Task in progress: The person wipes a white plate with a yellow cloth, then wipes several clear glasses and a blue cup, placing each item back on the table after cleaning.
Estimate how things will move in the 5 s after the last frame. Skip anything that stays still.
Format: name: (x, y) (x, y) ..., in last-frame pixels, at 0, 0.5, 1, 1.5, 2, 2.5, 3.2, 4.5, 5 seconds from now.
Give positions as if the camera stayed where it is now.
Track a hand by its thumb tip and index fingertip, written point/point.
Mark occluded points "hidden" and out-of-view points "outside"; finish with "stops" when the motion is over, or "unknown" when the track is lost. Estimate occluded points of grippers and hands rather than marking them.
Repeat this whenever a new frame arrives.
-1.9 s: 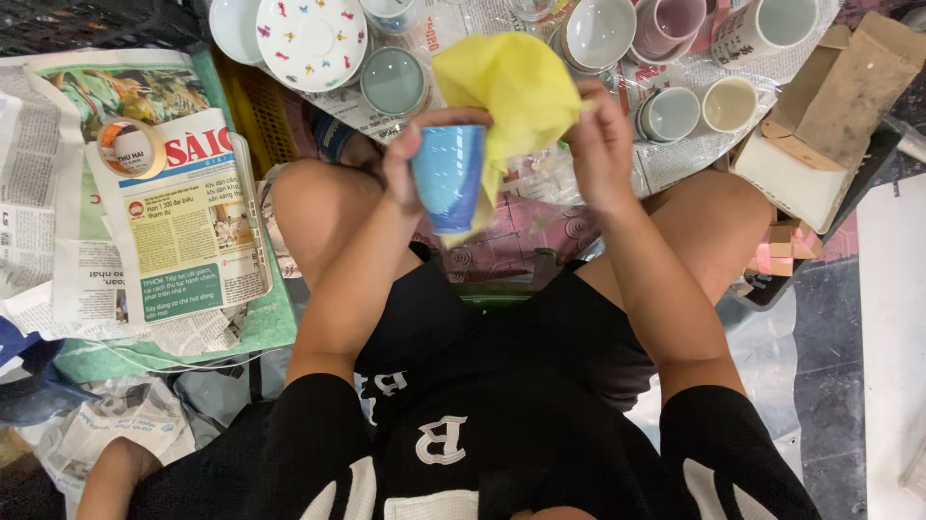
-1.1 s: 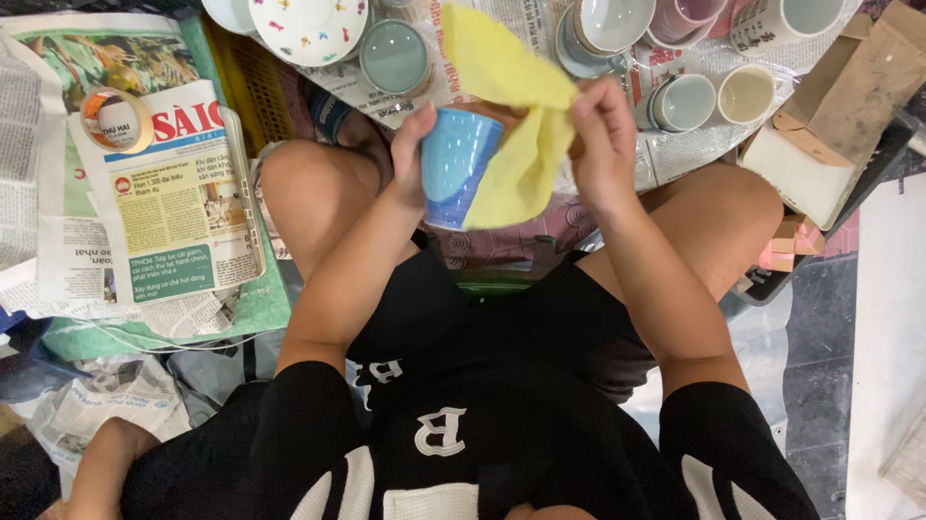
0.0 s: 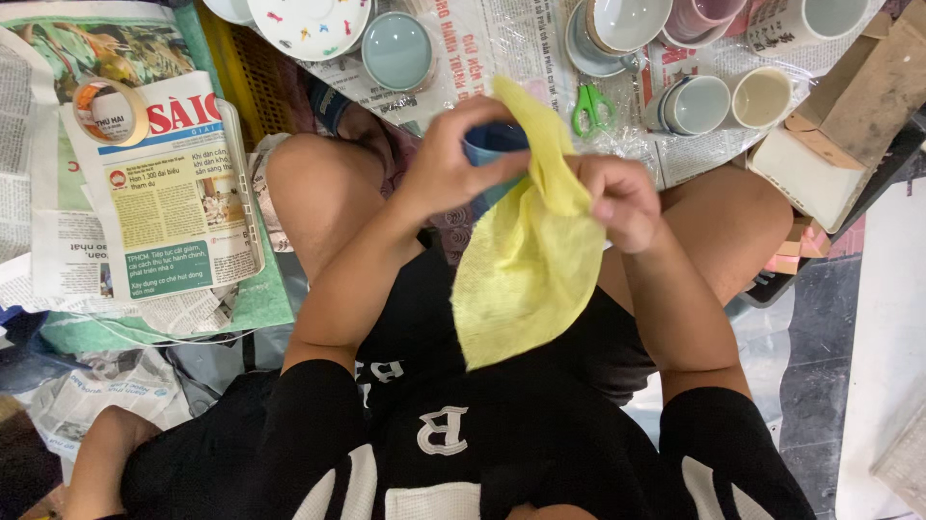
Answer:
blue ceramic cup: (495, 162) (466, 168) (496, 208) (501, 185) (502, 171) (504, 153) (487, 151) hidden (489, 124)
yellow cloth: (532, 238) (533, 186) (561, 140) (516, 100) (462, 146) (512, 121) (491, 225) (502, 112) (513, 155)
left hand: (523, 155)/(521, 122) (426, 145)/(498, 103) (510, 221)/(565, 136) (516, 155)/(521, 126) (476, 112)/(483, 85) (537, 164)/(515, 94) (517, 174)/(529, 130) (504, 114)/(515, 90) (513, 135)/(499, 80)
right hand: (601, 199)/(602, 207) (575, 135)/(583, 150) (617, 101)/(620, 120) (633, 142)/(629, 151) (531, 182)/(542, 169) (509, 176)/(530, 102) (517, 229)/(478, 182) (521, 148)/(529, 84) (506, 188)/(510, 139)

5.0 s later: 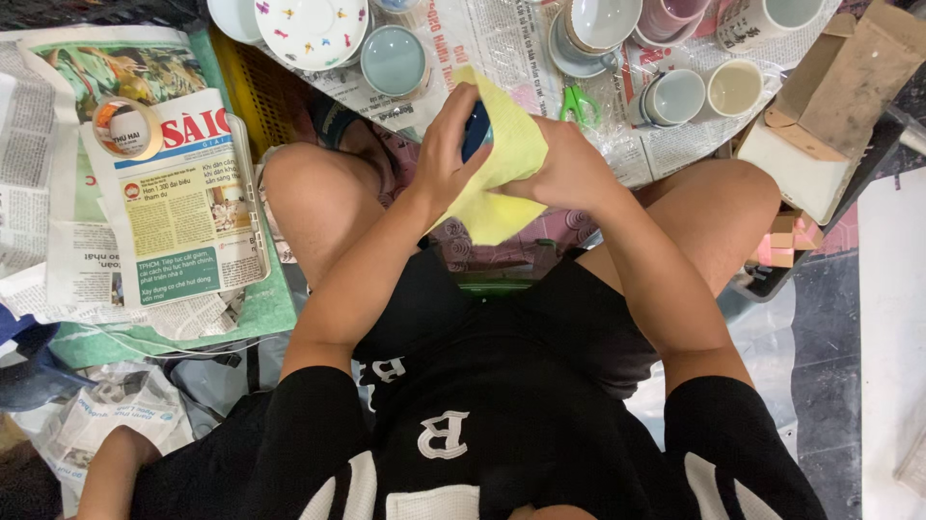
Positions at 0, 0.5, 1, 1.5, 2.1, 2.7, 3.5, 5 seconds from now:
blue ceramic cup: (477, 133) (479, 130) (481, 126) (483, 123) (487, 134) (491, 125) (500, 118) (489, 119)
yellow cloth: (502, 162) (484, 172) (502, 157) (514, 171) (503, 204) (514, 160) (530, 153) (514, 127)
left hand: (500, 142)/(485, 92) (512, 153)/(501, 111) (501, 135)/(524, 113) (523, 155)/(506, 95) (504, 204)/(508, 114) (508, 143)/(493, 90) (515, 143)/(494, 92) (510, 136)/(484, 111)
right hand: (497, 194)/(499, 147) (527, 124)/(500, 129) (529, 109)/(572, 59) (503, 173)/(515, 114) (503, 217)/(482, 177) (499, 182)/(507, 117) (516, 152)/(535, 120) (514, 151)/(525, 99)

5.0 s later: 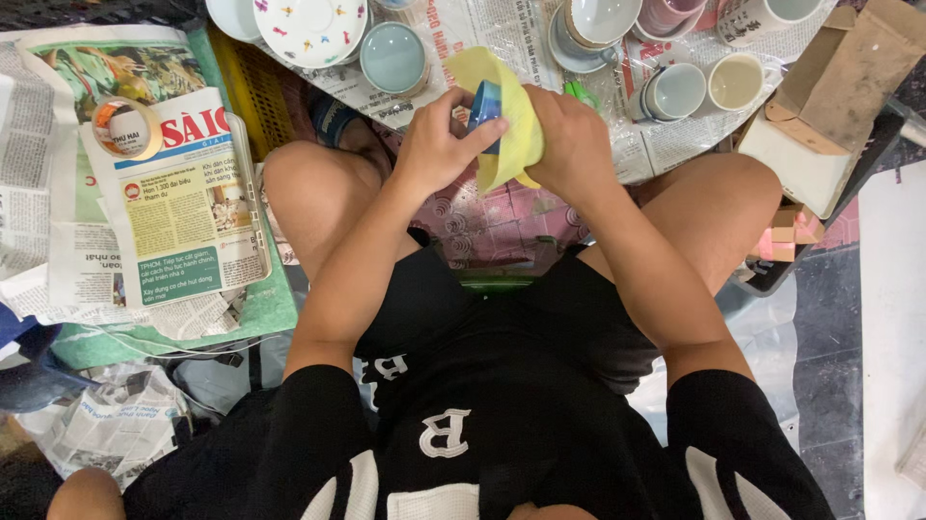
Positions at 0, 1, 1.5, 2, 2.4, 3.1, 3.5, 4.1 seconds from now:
blue ceramic cup: (488, 116) (498, 131) (512, 160) (499, 156) (500, 146) (494, 118) (499, 127) (494, 176)
yellow cloth: (512, 123) (525, 158) (556, 223) (518, 211) (513, 201) (518, 152) (518, 183) (496, 236)
left hand: (508, 132)/(482, 107) (510, 173)/(501, 100) (508, 216)/(525, 113) (495, 206)/(529, 115) (510, 184)/(514, 100) (512, 141)/(486, 92) (508, 168)/(498, 87) (490, 221)/(528, 140)
right hand: (513, 147)/(523, 94) (508, 182)/(515, 130) (548, 212)/(514, 174) (518, 207)/(490, 162) (512, 203)/(492, 158) (492, 158)/(510, 112) (506, 189)/(501, 149) (535, 172)/(486, 168)

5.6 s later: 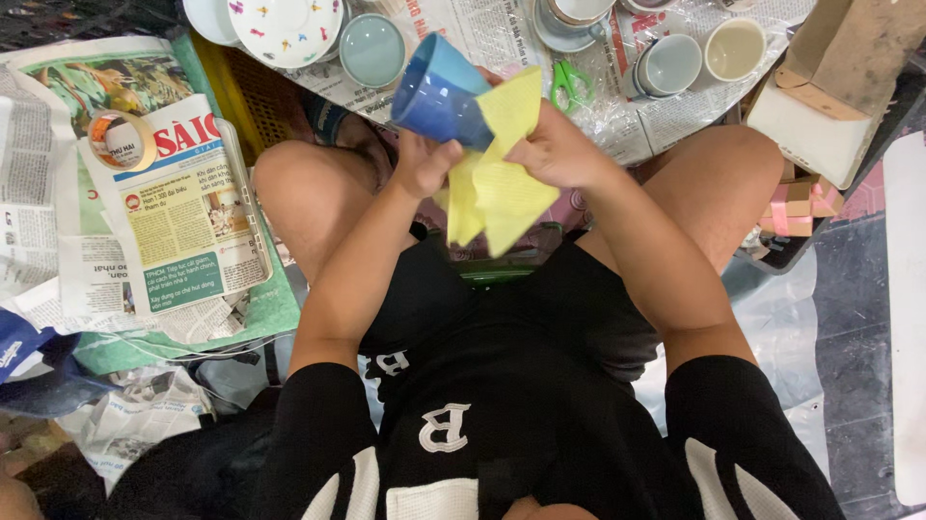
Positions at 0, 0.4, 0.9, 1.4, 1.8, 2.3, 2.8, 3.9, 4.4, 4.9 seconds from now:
blue ceramic cup: (444, 95) (485, 104) (467, 119) (478, 131) (489, 116) (487, 127) (496, 126) (487, 126) (465, 95) (426, 65)
yellow cloth: (499, 166) (591, 70) (525, 119) (496, 186) (511, 173) (564, 95) (524, 171) (515, 171) (543, 121) (540, 80)
left hand: (464, 146)/(458, 89) (492, 154)/(465, 67) (460, 138)/(460, 84) (451, 149)/(470, 88) (451, 116)/(468, 81) (476, 125)/(462, 98) (485, 162)/(478, 90) (478, 162)/(478, 87) (463, 132)/(449, 76) (425, 111)/(405, 42)
right hand: (497, 141)/(482, 103) (675, 3)/outside (531, 152)/(509, 135) (485, 163)/(472, 149) (495, 154)/(482, 126) (503, 160)/(483, 146) (510, 142)/(486, 129) (495, 144)/(477, 127) (532, 100)/(515, 86) (608, 45)/(591, 21)

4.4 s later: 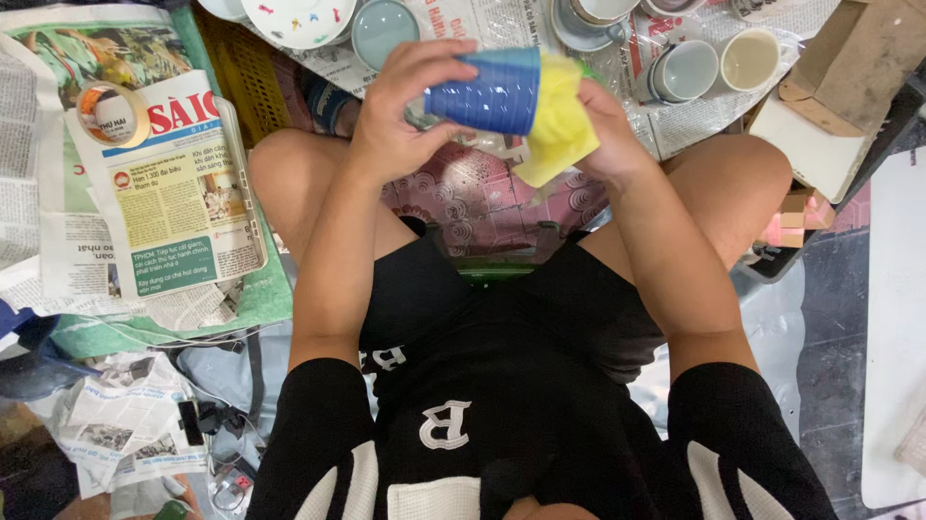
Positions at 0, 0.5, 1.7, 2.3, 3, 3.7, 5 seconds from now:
blue ceramic cup: (485, 91) (445, 59) (456, 58) (498, 86) (493, 102) (506, 102) (514, 93)
yellow cloth: (557, 123) (556, 82) (495, 143) (527, 139) (530, 117) (553, 87) (557, 113)
left hand: (479, 129)/(471, 71) (442, 105)/(424, 34) (485, 93)/(463, 54) (501, 129)/(478, 56) (501, 96)/(508, 92) (531, 140)/(499, 72) (526, 142)/(494, 47)
right hand: (547, 101)/(530, 86) (627, 51)/(611, 26) (544, 117)/(515, 91) (503, 135)/(536, 61) (553, 91)/(549, 68) (577, 54)/(566, 74) (580, 65)/(569, 64)

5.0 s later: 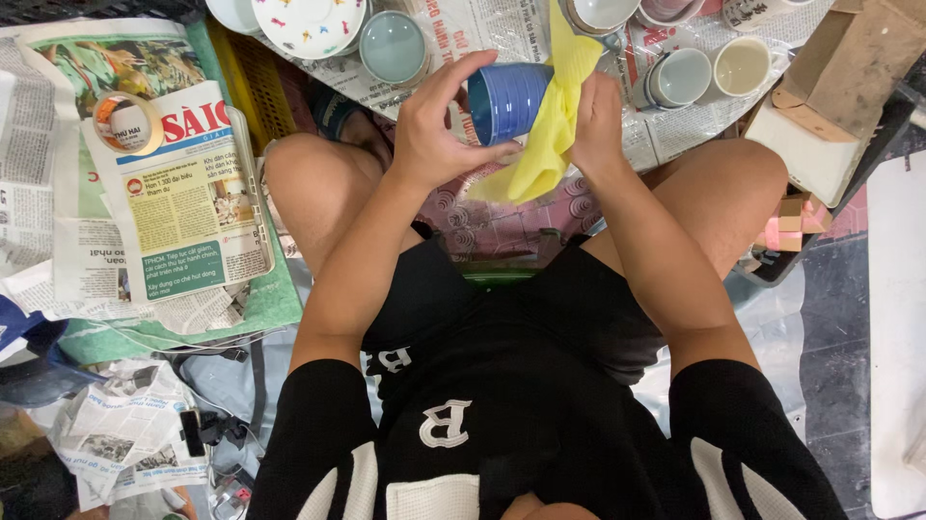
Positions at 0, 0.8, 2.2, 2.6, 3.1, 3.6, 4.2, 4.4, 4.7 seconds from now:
blue ceramic cup: (509, 103) (485, 138) (478, 151) (489, 135) (491, 118) (485, 104) (471, 39) (470, 22) (464, 7)
yellow cloth: (551, 123) (504, 156) (514, 200) (501, 191) (507, 157) (509, 127) (547, 145) (542, 159) (544, 155)
left hand: (521, 148)/(491, 57) (491, 95)/(486, 133) (471, 178)/(497, 113) (489, 154)/(499, 100) (498, 116)/(491, 89) (466, 77)/(463, 82) (497, 58)/outside (494, 36)/outside (487, 18)/outside
right hand: (573, 78)/(562, 76) (508, 177)/(491, 84) (512, 181)/(472, 150) (492, 185)/(478, 149) (490, 174)/(499, 110) (505, 138)/(506, 75) (551, 139)/(538, 85) (543, 152)/(521, 100) (546, 152)/(524, 100)

